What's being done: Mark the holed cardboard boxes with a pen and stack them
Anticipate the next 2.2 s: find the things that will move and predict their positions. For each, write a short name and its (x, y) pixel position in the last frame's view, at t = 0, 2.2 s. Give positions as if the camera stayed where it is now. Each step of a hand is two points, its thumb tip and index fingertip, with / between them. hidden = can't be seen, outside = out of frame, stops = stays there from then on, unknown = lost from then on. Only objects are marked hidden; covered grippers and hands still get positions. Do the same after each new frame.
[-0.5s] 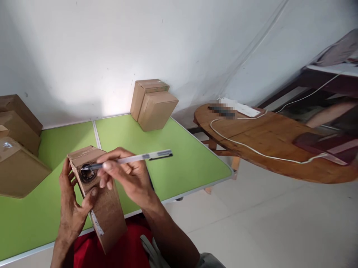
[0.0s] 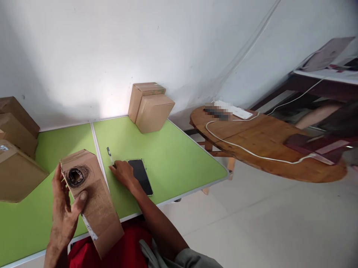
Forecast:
smartphone with blue lock screen: (140, 177) (110, 161)
narrow holed cardboard box with white label: (93, 199) (108, 192)
left hand: (85, 187)/(63, 162) (95, 161)/(89, 146)
right hand: (111, 166)/(114, 171) (117, 170)/(101, 156)

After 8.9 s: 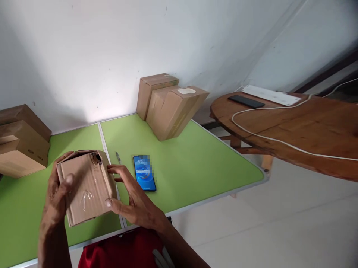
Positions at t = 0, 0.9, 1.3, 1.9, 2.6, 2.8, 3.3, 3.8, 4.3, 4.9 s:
black and clear pen: (119, 161) (119, 161) (119, 161) (123, 164) (141, 179) (140, 179) (137, 184) (166, 164) (116, 166) (121, 173)
taped cardboard box with torn corner: (87, 188) (95, 204) (98, 203) (100, 201) (99, 204) (100, 205) (99, 205) (100, 203) stops
left hand: (70, 174)/(74, 160) (97, 181)/(86, 173) unknown
right hand: (104, 199)/(105, 173) (104, 182)/(102, 175) (131, 155)/(128, 156) unknown

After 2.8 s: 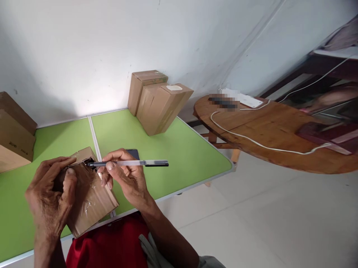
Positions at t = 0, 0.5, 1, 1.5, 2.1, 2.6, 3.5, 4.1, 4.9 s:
black and clear pen: (129, 163) (126, 165) (149, 144) (105, 159) (107, 165) stops
smartphone with blue lock screen: (133, 158) (133, 158) (133, 158) (133, 158) (132, 162) (130, 164) (113, 190) (131, 175) (135, 164)
taped cardboard box with torn corner: (88, 195) (88, 195) (88, 193) (89, 190) (90, 192) (90, 191) (81, 206) (90, 191) (91, 192)
left hand: (68, 169)/(76, 163) (68, 168)/(77, 163) (70, 168)/(77, 163) (80, 167)/(75, 161) (79, 167)/(75, 161) (80, 167)/(76, 161) (75, 167)/(77, 165) (76, 166)/(78, 162) (77, 169)/(77, 162)
right hand: (104, 163)/(101, 163) (99, 169)/(96, 170) (119, 145)/(121, 154) (105, 166)/(107, 168) (124, 171)/(135, 162) (125, 175)/(132, 166) (107, 222)/(101, 185) (127, 179)/(119, 169) (139, 167)/(140, 167)

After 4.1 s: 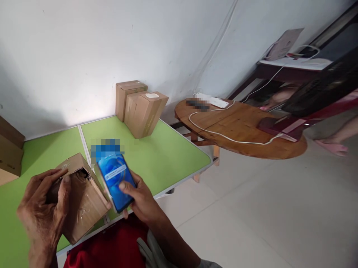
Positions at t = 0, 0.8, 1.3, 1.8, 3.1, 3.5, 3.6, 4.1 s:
smartphone with blue lock screen: (116, 179) (126, 170) (127, 175) stops
taped cardboard box with torn corner: (81, 199) (82, 200) (78, 199) (104, 150) (162, 130) stops
flat printed cardboard box with round hole: (10, 161) (10, 161) (10, 161) (10, 161) (10, 161) (10, 161) outside (49, 187)
left hand: (66, 176)/(68, 172) (67, 178)/(67, 172) (44, 191)/(52, 171) unknown
right hand: (115, 183)/(109, 175) (130, 172)/(132, 172) (97, 178)/(85, 196) (115, 157)/(113, 140) (167, 151)/(174, 149) (136, 157)/(137, 154) (107, 163)/(107, 164) (64, 210)/(73, 168)

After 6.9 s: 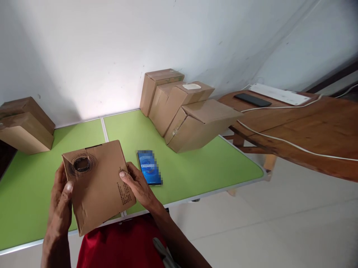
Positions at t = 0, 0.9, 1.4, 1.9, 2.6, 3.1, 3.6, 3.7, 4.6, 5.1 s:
black and clear pen: (120, 167) (120, 167) (120, 167) (120, 161) (133, 165) (134, 179) (136, 183) (138, 181) (138, 174) (142, 154)
flat printed cardboard box with round hole: (100, 185) (95, 188) (89, 188) (85, 193) (112, 194) (120, 202) (118, 201) (118, 200) (122, 204) (98, 194)
right hand: (119, 172)/(121, 176) (96, 182)/(120, 150) (95, 180)/(113, 153) (122, 170)/(123, 167) (122, 172)/(122, 169) (116, 176)/(114, 175) (118, 179)/(120, 184) (121, 177)/(124, 182) (121, 169)/(120, 172) (127, 154)/(129, 164)

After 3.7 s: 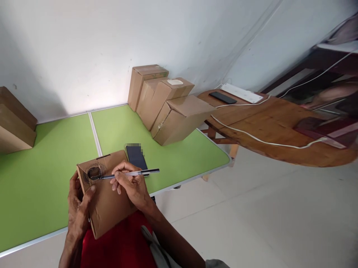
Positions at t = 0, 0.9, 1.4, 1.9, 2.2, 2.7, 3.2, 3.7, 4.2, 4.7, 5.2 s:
black and clear pen: (126, 174) (126, 167) (130, 148) (108, 162) (108, 162) (108, 162) (108, 162) (108, 162) (108, 162) hidden hidden
smartphone with blue lock screen: (137, 160) (137, 160) (137, 160) (137, 160) (135, 158) (136, 165) (125, 172) (108, 179) (132, 155) (129, 154) (128, 154)
flat printed cardboard box with round hole: (107, 195) (111, 198) (86, 191) (79, 189) (92, 181) (99, 179) (102, 192) (116, 182) (88, 190) (98, 192) (99, 187)
left hand: (94, 182)/(82, 170) (99, 183)/(89, 171) (72, 184)/(65, 178) (65, 183)/(61, 181) (78, 176)/(74, 172) (86, 173)/(80, 170) (95, 175)/(88, 167) (95, 180)/(89, 171) (75, 184)/(72, 181) (81, 183)/(77, 177) (86, 176)/(82, 172)
right hand: (110, 172)/(113, 176) (110, 163)/(109, 166) (116, 149)/(118, 159) (111, 163)/(116, 159) (128, 168)/(140, 160) (134, 169)/(139, 167) (121, 188)/(115, 172) (104, 201)/(99, 176) (127, 159)/(125, 159) (127, 155)/(132, 159) (131, 159)/(132, 154)

